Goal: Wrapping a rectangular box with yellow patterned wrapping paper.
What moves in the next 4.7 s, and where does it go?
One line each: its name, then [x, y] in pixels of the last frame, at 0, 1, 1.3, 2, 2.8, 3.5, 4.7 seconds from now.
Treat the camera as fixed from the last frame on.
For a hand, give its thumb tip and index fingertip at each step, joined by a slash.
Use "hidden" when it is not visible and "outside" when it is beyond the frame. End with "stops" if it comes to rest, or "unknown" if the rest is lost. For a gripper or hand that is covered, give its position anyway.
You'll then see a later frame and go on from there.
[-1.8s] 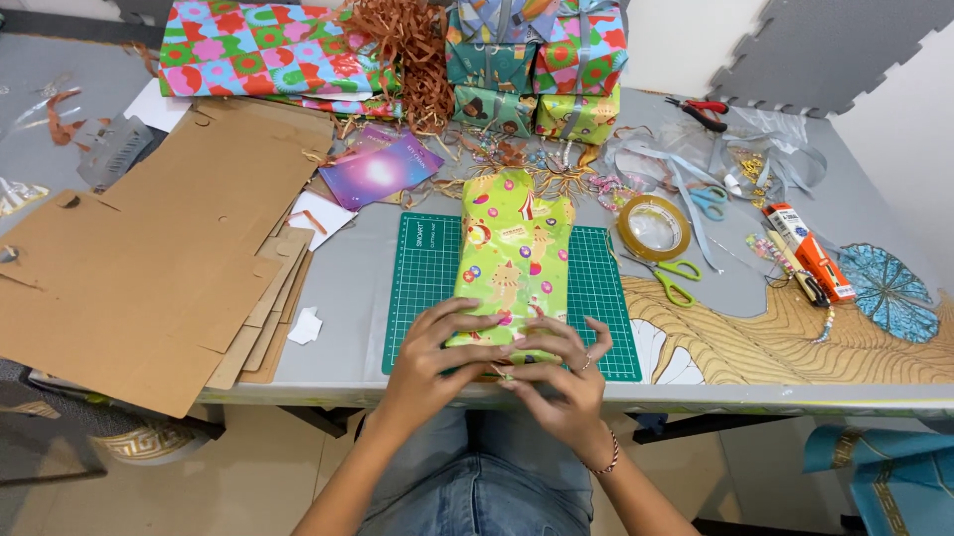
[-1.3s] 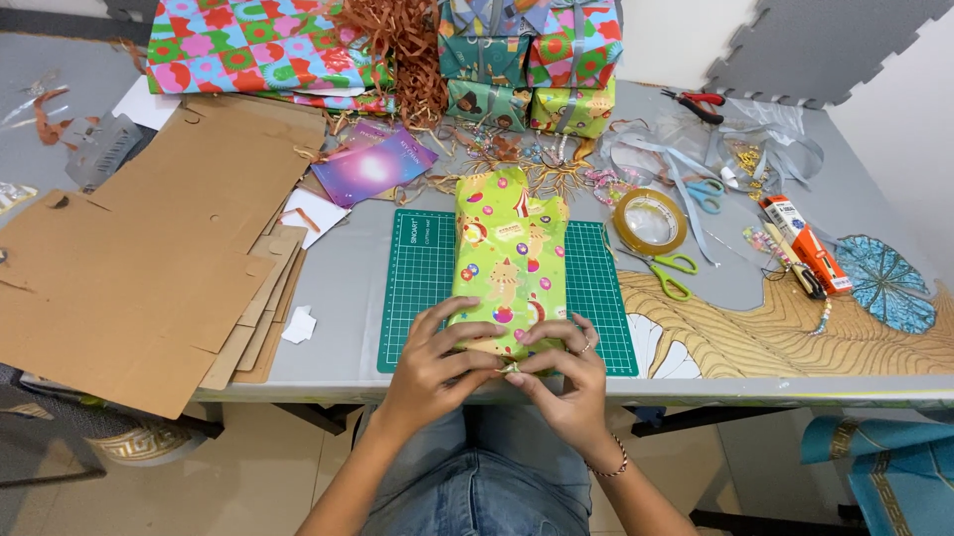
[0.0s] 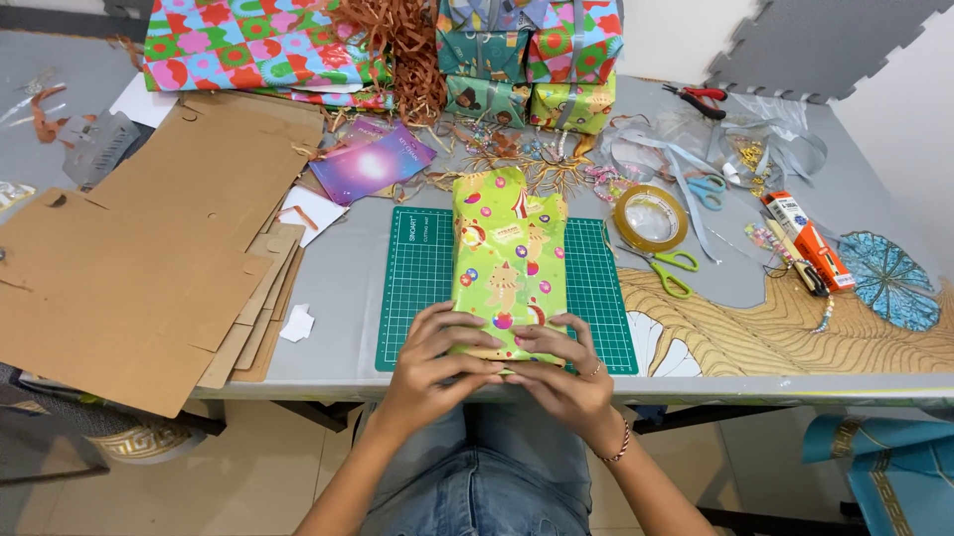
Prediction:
box in yellow-green patterned wrapping paper: [508, 277] [515, 272] [527, 269] [508, 264] [507, 266] stops
small piece of clear tape: hidden hidden hidden hidden [804, 387] [784, 377] [804, 384]
left hand: [503, 375]/[499, 372] [499, 357]/[508, 345] [499, 356]/[514, 338] [485, 352]/[496, 343] [482, 355]/[489, 344] stops
right hand: [508, 372]/[505, 368] [520, 355]/[523, 347] [528, 358]/[533, 333] [816, 378]/[800, 370] [804, 391]/[805, 378] [780, 373]/[786, 378] [813, 387]/[817, 369]

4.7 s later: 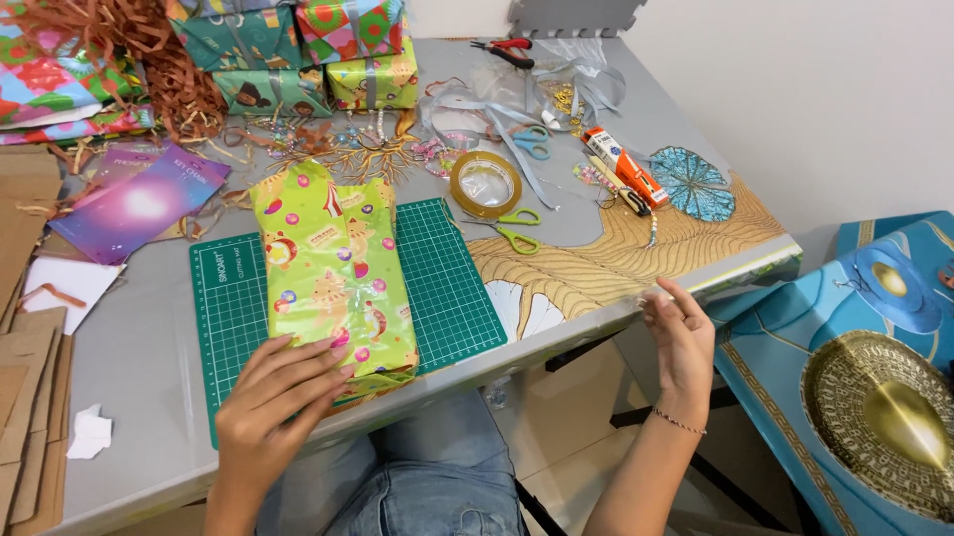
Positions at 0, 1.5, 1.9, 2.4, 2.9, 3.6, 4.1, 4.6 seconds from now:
box in yellow-green patterned wrapping paper: [334, 283] [321, 290] [321, 288] [325, 286] [345, 324] [369, 306] [333, 342] [338, 334]
small piece of clear tape: [651, 296] [369, 371] [364, 364] hidden hidden hidden hidden hidden
left hand: [344, 389]/[347, 376] [350, 385]/[352, 366] [353, 374]/[345, 350] [370, 370]/[354, 329] [295, 415]/[317, 407] [412, 386]/[387, 324] [323, 372]/[307, 378] [385, 353]/[372, 320]
right hand: [657, 297]/[658, 280] [371, 371]/[376, 372] [364, 364]/[406, 332] [378, 336]/[389, 299] [425, 333]/[405, 316] [450, 342]/[429, 296] [478, 344]/[447, 327] [396, 332]/[356, 311]

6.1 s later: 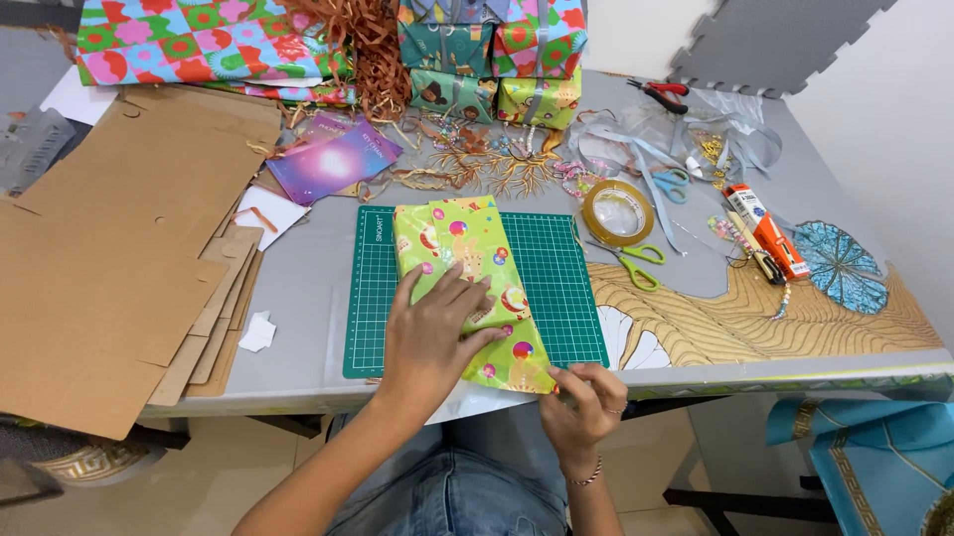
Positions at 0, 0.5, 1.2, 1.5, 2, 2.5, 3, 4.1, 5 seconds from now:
left hand: [506, 332]/[487, 282] [501, 334]/[491, 287] [496, 329]/[496, 298] [489, 329]/[499, 302] [484, 327]/[497, 308] [483, 318]/[498, 302] [483, 344]/[507, 334] [474, 357]/[470, 362] [469, 362]/[476, 357]
right hand: [563, 373]/[556, 372] [571, 372]/[577, 357] [512, 327]/[538, 295] [507, 337]/[532, 290] [501, 350]/[525, 311] [516, 338]/[529, 345] [519, 337]/[522, 331] [524, 351]/[542, 372] [526, 375]/[547, 388]

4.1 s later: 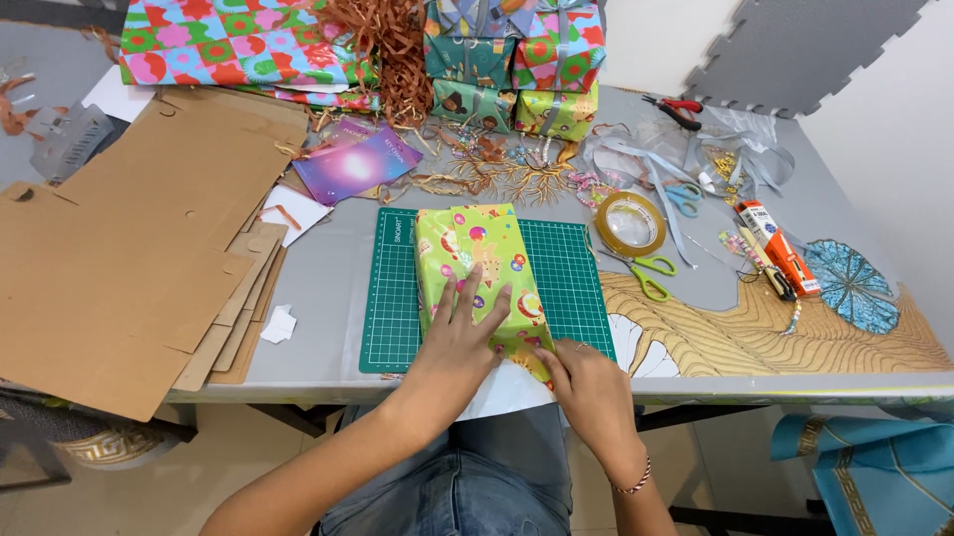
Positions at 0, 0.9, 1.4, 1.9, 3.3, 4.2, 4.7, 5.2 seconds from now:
left hand: [489, 359]/[486, 363] [484, 364]/[491, 359] [485, 364]/[483, 367] [494, 363]/[487, 373] [439, 385]/[401, 325] [440, 390]/[398, 351] [449, 409]/[403, 348] [449, 415]/[406, 371]
right hand: [538, 354]/[556, 376] [540, 379]/[560, 393] [542, 383]/[564, 402] [541, 376]/[567, 347] [496, 340]/[473, 306] [497, 341]/[474, 308] [505, 340]/[476, 309] [508, 339]/[474, 310]

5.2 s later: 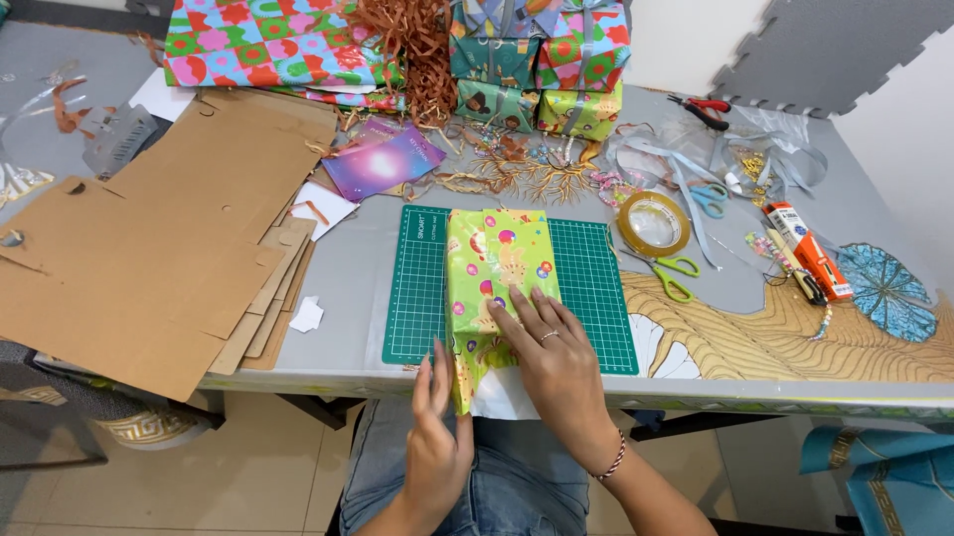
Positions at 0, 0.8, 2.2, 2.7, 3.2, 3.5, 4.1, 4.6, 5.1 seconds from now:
left hand: [464, 408]/[424, 362] [470, 407]/[464, 401] [502, 379]/[494, 381] [504, 416]/[468, 446] [500, 405]/[501, 457] [463, 389]/[457, 404] [491, 341]/[489, 315] [501, 341]/[504, 317] [502, 338]/[511, 313]
right hand: [524, 334]/[491, 304] [523, 334]/[492, 304] [508, 344]/[493, 305] [490, 354]/[491, 303] [490, 354]/[490, 304] [495, 350]/[493, 307] [503, 343]/[489, 309] [504, 346]/[514, 308] [468, 394]/[458, 373]

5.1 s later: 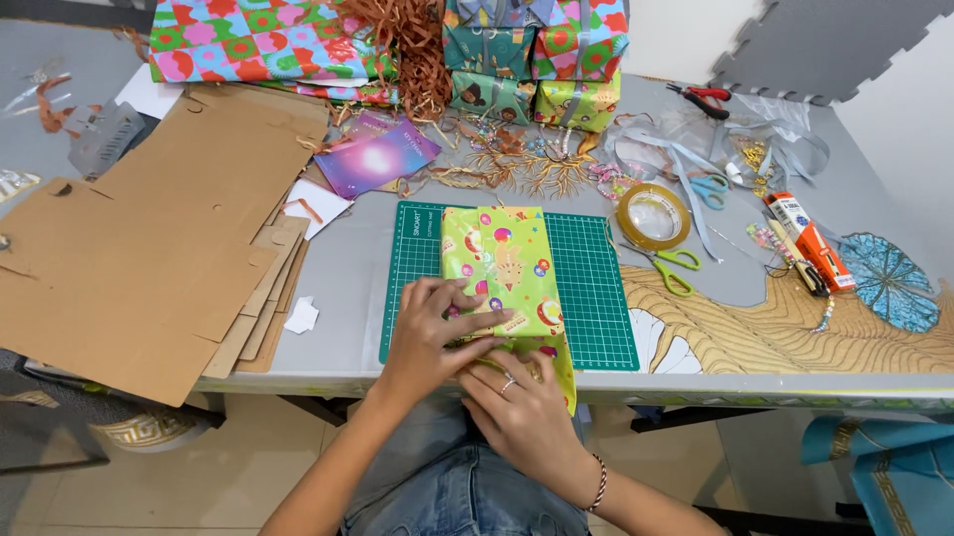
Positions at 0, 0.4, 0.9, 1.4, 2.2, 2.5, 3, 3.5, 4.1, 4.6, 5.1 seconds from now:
box in yellow-green patterned wrapping paper: [499, 281] [497, 280] [497, 284] [497, 282] [491, 279] [489, 277] [489, 277] [488, 277] [454, 268] [449, 260] [442, 254]
left hand: [499, 335]/[509, 310] [495, 333]/[506, 309] [495, 335]/[505, 310] [500, 335]/[506, 308] [497, 332]/[505, 307] [497, 332]/[504, 313] [498, 331]/[504, 312] [497, 333]/[497, 312] [451, 316]/[443, 293] [447, 314]/[436, 293] [437, 310]/[421, 286]
right hand: [466, 393]/[456, 372] [485, 396]/[457, 371] [526, 481]/[519, 462] [550, 359]/[570, 387] [554, 359]/[539, 350] [567, 329]/[554, 331] [538, 337]/[537, 338] [571, 344]/[571, 334] [511, 403]/[541, 320] [556, 372]/[549, 340] [519, 362]/[527, 319]

